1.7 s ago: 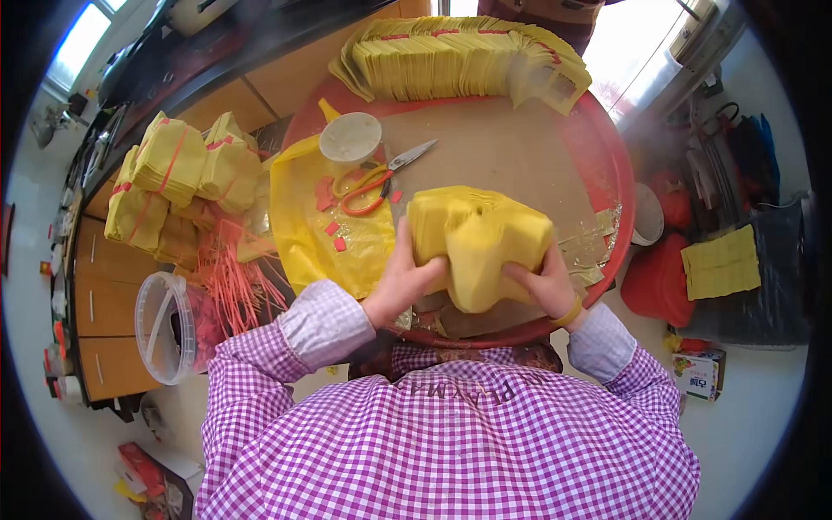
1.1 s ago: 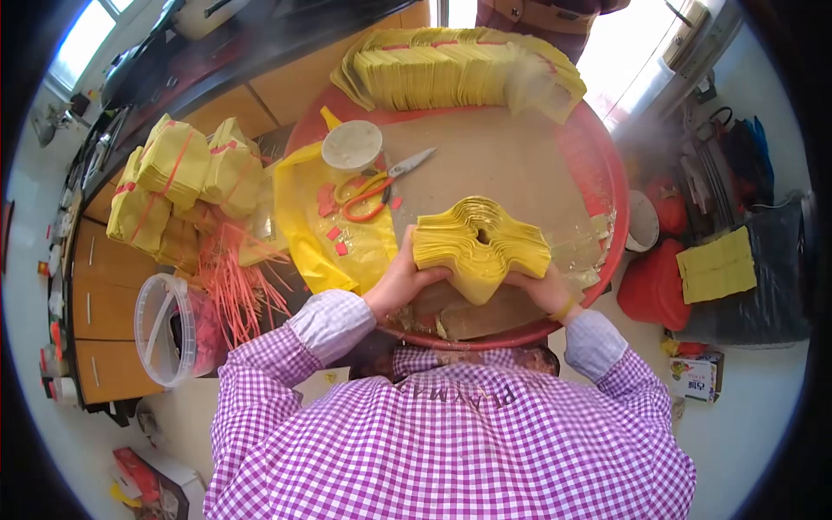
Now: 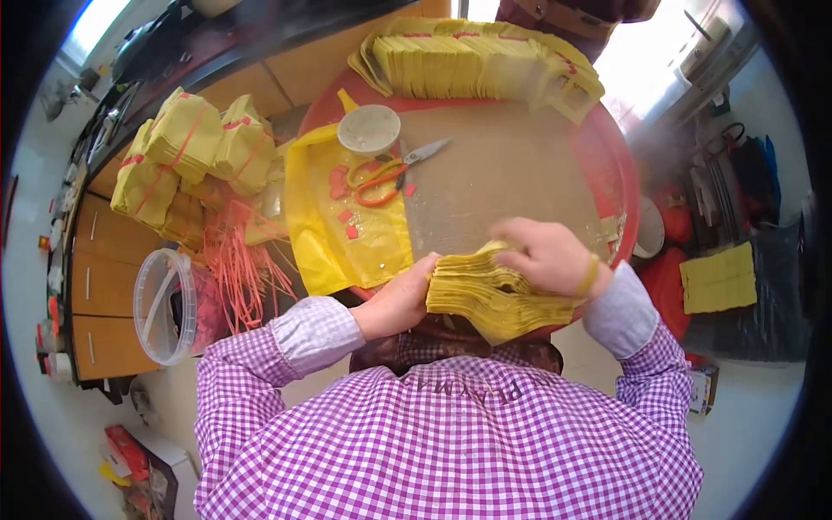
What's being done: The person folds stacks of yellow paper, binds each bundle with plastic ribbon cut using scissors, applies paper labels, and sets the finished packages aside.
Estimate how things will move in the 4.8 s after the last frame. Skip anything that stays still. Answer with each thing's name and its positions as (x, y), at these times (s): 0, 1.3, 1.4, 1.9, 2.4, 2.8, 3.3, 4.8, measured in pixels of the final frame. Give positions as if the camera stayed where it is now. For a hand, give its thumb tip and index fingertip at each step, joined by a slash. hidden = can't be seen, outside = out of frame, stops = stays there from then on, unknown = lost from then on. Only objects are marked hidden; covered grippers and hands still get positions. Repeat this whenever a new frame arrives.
red plastic ribbon: hidden hidden hidden hidden (345, 298) (442, 254) (474, 315) (392, 248)
left hand: (439, 299)/(447, 273) (243, 210)/(246, 201) (253, 209)/(253, 204) (268, 170)/(267, 158) (457, 383)/(459, 373) (468, 437)/(489, 431) (265, 333)/(266, 331) (457, 226)/(454, 229)
right hand: (508, 253)/(508, 245) (497, 221)/(484, 191) (502, 219)/(486, 190) (461, 301)/(416, 323) (419, 304)/(399, 334) (613, 288)/(608, 339) (716, 255)/(714, 243) (516, 206)/(509, 214)

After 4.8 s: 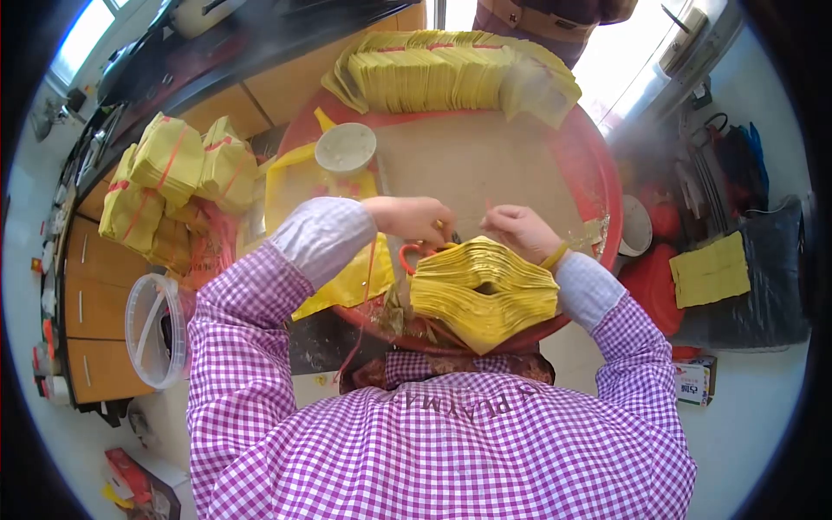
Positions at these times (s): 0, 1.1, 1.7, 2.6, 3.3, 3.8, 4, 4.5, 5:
red plastic ribbon: (372, 266) (477, 162) (489, 216) (494, 215) (510, 228) (519, 222) (521, 219) (488, 232) (467, 193)
left hand: (435, 241)/(432, 244) (435, 34)/(441, 39) (460, 237)/(460, 241) (467, 249)/(468, 251) (484, 250)/(483, 249) (470, 258)/(469, 262) (468, 259)/(467, 263) (465, 261)/(463, 267) (482, 246)/(482, 241)
right hand: (494, 217)/(488, 226) (471, 236)/(466, 243) (474, 236)/(468, 245) (476, 242)/(483, 244) (499, 262)/(504, 270) (517, 244)/(511, 258) (516, 241)/(510, 251) (481, 260)/(479, 263) (482, 256)/(479, 256)

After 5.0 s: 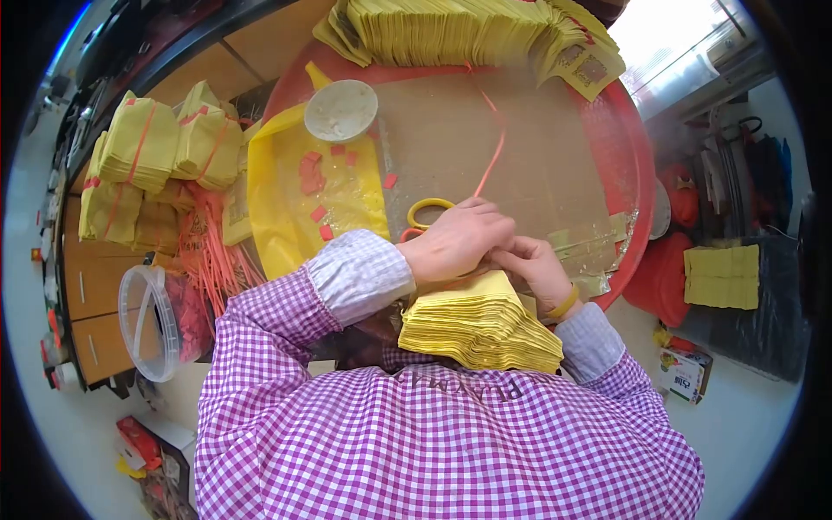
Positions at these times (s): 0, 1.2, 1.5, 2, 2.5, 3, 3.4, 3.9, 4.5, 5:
stack of folded yellow paper: (481, 324) (481, 324) (485, 322) (488, 255) (506, 195) (504, 146) (484, 135) (449, 131) stops
scissors with orange and yellow handles: (432, 216) (432, 216) (432, 216) (432, 216) (432, 216) (470, 245) (469, 248) (326, 298) (473, 227) (466, 216)
red plastic ribbon: (486, 179) (403, 218) (453, 277) (485, 257) (454, 187) (537, 244) (537, 244) (511, 229) (541, 259) (535, 264)
left hand: (498, 245)/(499, 240) (477, 265)/(476, 267) (433, 310)/(444, 285) (430, 235)/(433, 232) (452, 205)/(470, 226) (434, 217)/(438, 204) (444, 258)/(462, 225) (333, 317)/(330, 312) (471, 257)/(472, 270) (462, 238)/(454, 233)
right hand: (497, 254)/(493, 253) (509, 276)/(514, 269) (522, 322)/(523, 295) (537, 255)/(525, 241) (590, 169)/(553, 169) (515, 157)/(542, 125) (511, 129)/(529, 119) (486, 154)/(479, 146) (525, 172)/(514, 178) (525, 173)/(515, 181)

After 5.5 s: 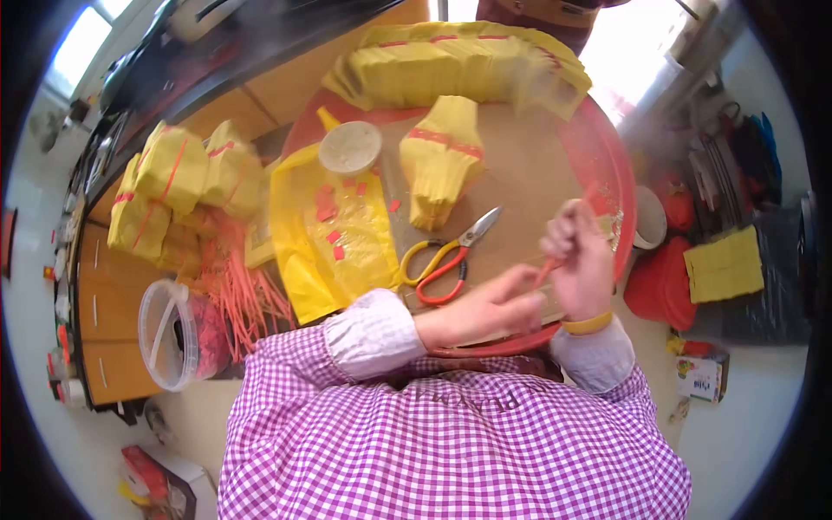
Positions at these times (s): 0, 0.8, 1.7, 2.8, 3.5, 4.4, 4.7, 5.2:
red plastic ribbon: (545, 270) (499, 332) (549, 294) (472, 337) (473, 336) (485, 353) stops
red plastic ribbon: hidden (242, 293) (359, 335) (378, 350) (343, 317) (339, 308) stops
left hand: (524, 295)/(521, 278) (256, 295)/(249, 300) (462, 358)/(471, 352) (463, 268)/(466, 262) (467, 279)/(474, 272) (465, 291)/(465, 279) (469, 292)/(474, 281) (475, 286)/(475, 283)
right hand: (581, 212)/(573, 208) (555, 213)/(540, 212) (603, 199)/(601, 206) (472, 272)/(461, 283) (479, 272)/(480, 271) (479, 290)/(479, 289) (471, 298)/(471, 294) (482, 283)/(485, 277)

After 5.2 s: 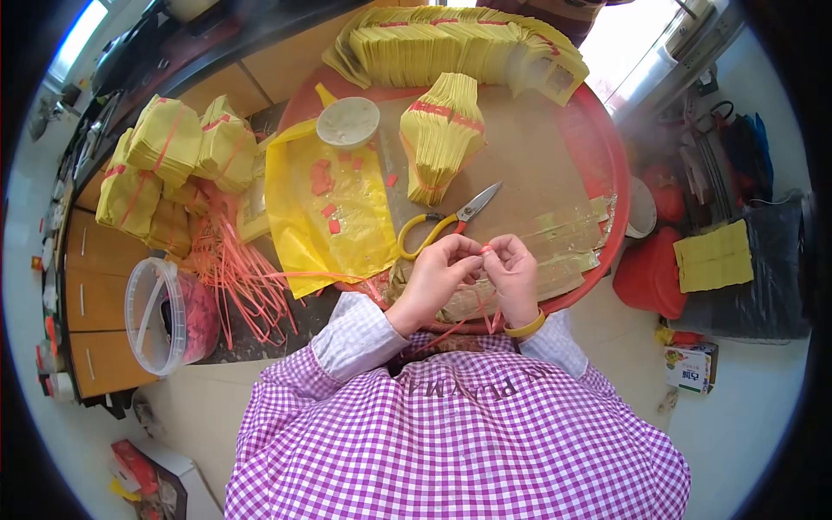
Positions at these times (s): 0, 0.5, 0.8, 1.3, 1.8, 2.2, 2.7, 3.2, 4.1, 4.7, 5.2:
scissors with orange and yellow handles: (454, 218) (454, 218) (454, 218) (454, 218) (454, 218) (454, 218) (454, 218) (458, 224) (413, 297) (450, 286) (449, 275)
red plastic ribbon: (487, 316) (491, 324) (488, 317) (491, 324) (485, 317) (490, 320) (519, 304) (526, 265) (478, 291) (492, 315) (487, 307)
red plastic ribbon: (338, 276) (341, 277) (338, 282) (338, 283) (343, 275) (345, 269) (353, 266) (451, 279) (345, 291) (357, 285) (358, 284)
left hand: (477, 256)/(477, 253) (472, 261)/(470, 261) (475, 258)/(469, 255) (457, 247)/(456, 242) (460, 266)/(460, 260) (437, 287)/(442, 284) (479, 274)/(487, 270) (443, 244)/(450, 210) (420, 314)/(418, 318) (437, 304)/(431, 291) (438, 297)/(432, 286)
right hand: (484, 254)/(486, 249) (483, 258)/(481, 258) (483, 251)/(480, 253) (475, 256)/(467, 255) (477, 262)/(468, 269) (504, 269)/(500, 279) (530, 218)/(521, 238) (597, 234)/(586, 243) (489, 254)/(488, 255) (505, 247)/(493, 249) (505, 246)/(494, 248)

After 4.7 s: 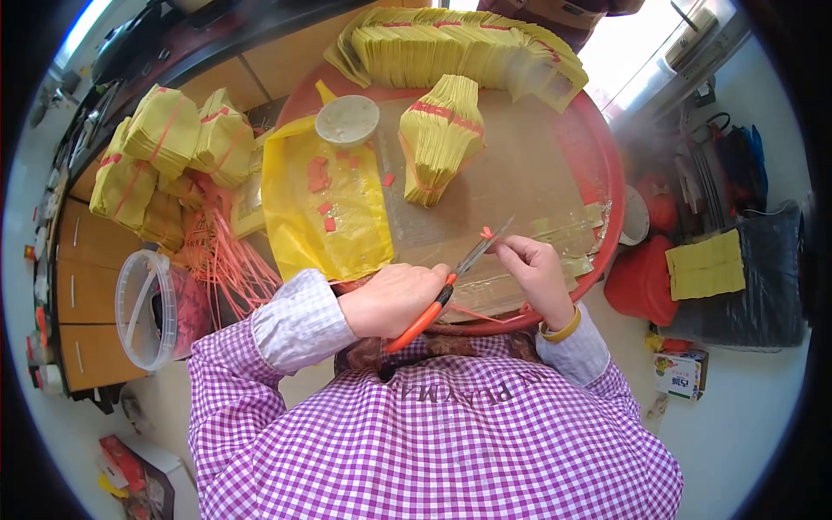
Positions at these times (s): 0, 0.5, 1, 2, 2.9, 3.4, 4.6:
scissors with orange and yellow handles: (447, 286) (445, 276) (424, 256) (395, 260) (403, 264) (426, 264) (329, 247)
red plastic ribbon: (487, 316) (482, 309) (528, 236) stops
red plastic ribbon: (351, 283) (352, 282) (436, 296) stops
small red ribbon scrap: hidden (484, 221) (484, 221) (444, 223) (447, 220) hidden hidden
left hand: (433, 305)/(427, 291) (433, 297)/(428, 286) (430, 276)/(427, 281) (398, 277)/(409, 273) (407, 282)/(416, 281) (426, 279)/(433, 279) (314, 270)/(320, 239)
right hand: (502, 249)/(490, 251) (502, 248)/(491, 250) (506, 226)/(505, 229) (463, 222)/(461, 222) (451, 228)/(453, 226) (633, 247)/(631, 242) (578, 211)/(569, 207)

